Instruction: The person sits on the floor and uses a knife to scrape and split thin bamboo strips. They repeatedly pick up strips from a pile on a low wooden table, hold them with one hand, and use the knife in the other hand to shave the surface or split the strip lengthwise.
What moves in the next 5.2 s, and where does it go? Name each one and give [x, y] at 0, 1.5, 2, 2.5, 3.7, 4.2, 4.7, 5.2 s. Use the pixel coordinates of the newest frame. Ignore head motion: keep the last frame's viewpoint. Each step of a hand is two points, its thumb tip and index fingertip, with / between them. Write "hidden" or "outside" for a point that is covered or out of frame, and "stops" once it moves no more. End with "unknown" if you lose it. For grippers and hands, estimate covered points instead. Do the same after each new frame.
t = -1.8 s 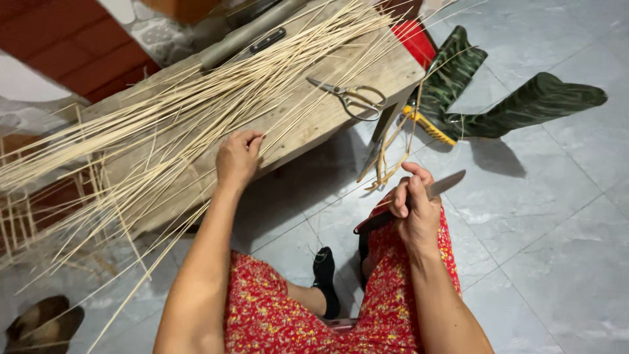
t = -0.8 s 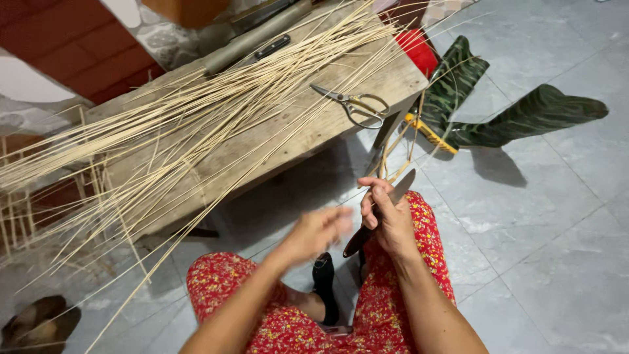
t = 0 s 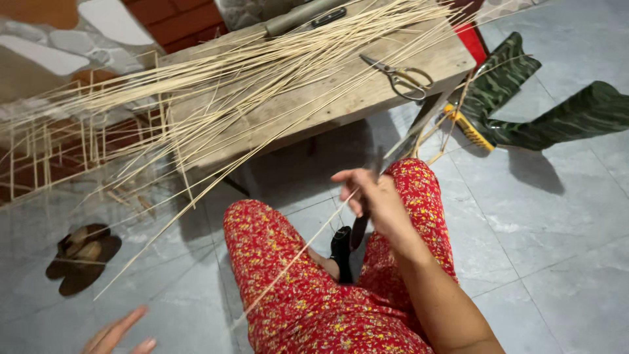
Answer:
black-handled knife: [368, 201] [325, 237] [341, 227] [347, 222] [354, 244] [346, 222] [352, 211] [345, 217]
thin bamboo strip: [336, 213] [308, 196] [319, 196] [314, 204] [289, 194] [305, 194] [313, 190] [323, 178]
left hand: [150, 330]/[146, 304] [278, 246]/[284, 238] [270, 261]/[276, 256] [276, 260]/[283, 254] [267, 244]/[274, 239] [265, 253]/[271, 248] [268, 251]/[273, 246] [272, 248]/[278, 244]
right hand: [356, 171]/[337, 180] [308, 224]/[297, 208] [322, 209]/[317, 197] [330, 203]/[324, 192] [327, 212]/[316, 194] [323, 199]/[313, 179] [334, 184]/[322, 167] [323, 197]/[310, 179]

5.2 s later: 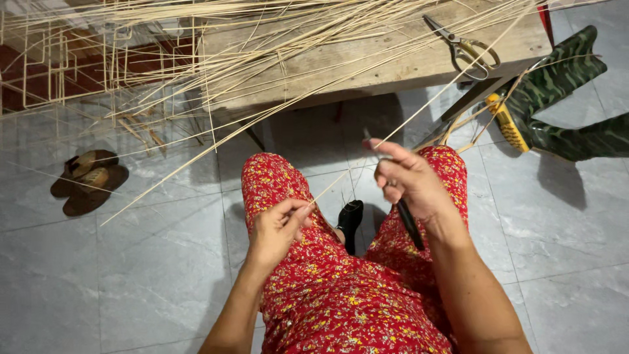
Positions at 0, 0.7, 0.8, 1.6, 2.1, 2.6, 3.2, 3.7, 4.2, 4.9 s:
black-handled knife: [395, 191] [402, 188] [384, 215] [387, 203] [386, 220] [371, 185] [364, 146] [347, 160] [402, 107] [410, 189]
thin bamboo strip: [378, 145] [376, 145] [371, 149] [370, 150] [363, 151] [346, 151] [354, 140] [352, 142] [350, 148] [390, 145]
left hand: [308, 207]/[313, 204] [313, 206]/[317, 204] [317, 203]/[321, 200] [315, 205]/[319, 202] [321, 198]/[324, 195] [316, 184]/[318, 183] [315, 184]/[316, 182] [319, 178]/[320, 176] [285, 205]/[284, 201] [257, 241]/[264, 238]
right hand: [377, 164]/[365, 143] [389, 157]/[375, 136] [364, 183]/[351, 161] [374, 174]/[360, 156] [362, 184]/[348, 164] [360, 169]/[343, 152] [369, 151]/[353, 131] [348, 161]/[333, 145] [374, 143]/[364, 125] [402, 154]/[389, 136]

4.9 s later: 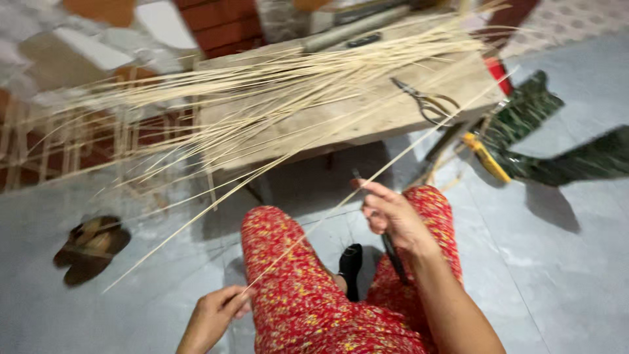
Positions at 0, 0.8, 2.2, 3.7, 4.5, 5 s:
black-handled knife: [380, 228] [408, 213] [447, 169] [468, 162] [442, 150] [435, 156]
thin bamboo strip: [359, 190] [379, 182] [398, 110] hidden hidden hidden
left hand: [247, 293]/[253, 289] [282, 252]/[291, 246] [373, 132]/[370, 119] [322, 124]/[322, 120] [239, 120]/[241, 118] [208, 75]/[209, 66]
right hand: [367, 198]/[356, 183] [402, 184]/[389, 172] [458, 128]/[456, 131] [484, 126]/[482, 129] [441, 116]/[431, 121] [436, 119]/[424, 124]

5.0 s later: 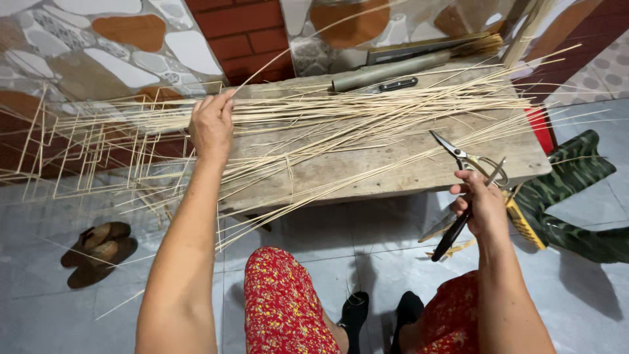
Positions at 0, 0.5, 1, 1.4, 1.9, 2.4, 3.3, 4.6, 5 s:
black-handled knife: [467, 212] [455, 227] [406, 303] [396, 323] [423, 324] [453, 307] [395, 340] [465, 302] [391, 335]
thin bamboo strip: [260, 71] outside [189, 47] [335, 131] [395, 252] [398, 271] [385, 292] [405, 284] [385, 290]
left hand: [231, 101]/[233, 92] [207, 42]/[208, 22] [181, 8]/outside [296, 206]/[304, 189] [327, 305]/[334, 297] [280, 330]/[286, 324] [347, 319]/[351, 314] [319, 334]/[324, 326] [342, 322]/[348, 314]
right hand: [474, 172]/[459, 174] [458, 183]/[442, 187] [399, 247]/[373, 252] [393, 299]/[369, 293] [412, 302]/[403, 261] [448, 285]/[437, 253] [379, 327]/[370, 296] [455, 271]/[450, 255] [380, 324]/[370, 297]

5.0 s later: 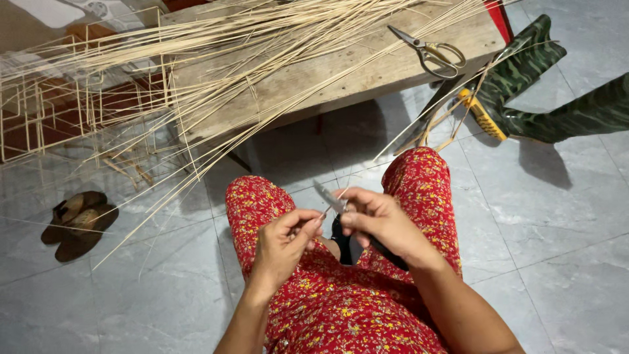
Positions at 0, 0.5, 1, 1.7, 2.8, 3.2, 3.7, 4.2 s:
black-handled knife: [358, 223] [349, 228] [380, 216] [362, 219] [361, 210] [398, 177] [358, 210] [383, 180]
thin bamboo strip: [348, 188] [348, 186] [354, 177] [350, 179] [350, 170] [358, 167] [348, 170] [352, 167]
left hand: [313, 225]/[318, 219] [312, 226]/[315, 223] [310, 223]/[315, 219] [312, 226]/[316, 223] [306, 221]/[311, 219] [267, 245]/[272, 241] [304, 223]/[310, 218] [285, 247]/[296, 247]
right hand: [346, 215]/[335, 196] [337, 222]/[327, 207] [363, 195]/[354, 172] [347, 209]/[338, 194] [344, 198]/[334, 184] [386, 153]/[379, 141] [341, 198]/[331, 181] [366, 162]/[359, 152]

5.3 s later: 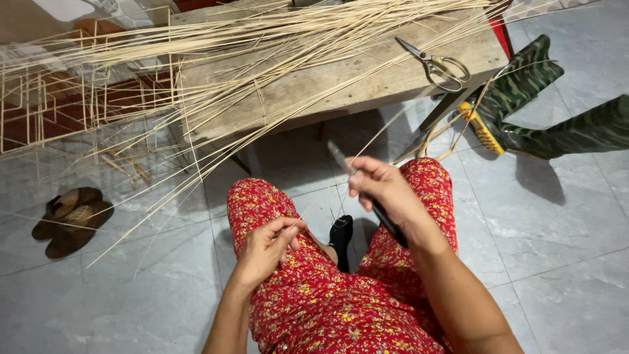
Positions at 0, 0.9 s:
black-handled knife: [367, 194] [424, 150]
thin bamboo strip: [356, 159] [277, 108]
left hand: [294, 230]/[302, 225] [224, 193]/[232, 185]
right hand: [354, 177]/[346, 165] [434, 113]/[427, 112]

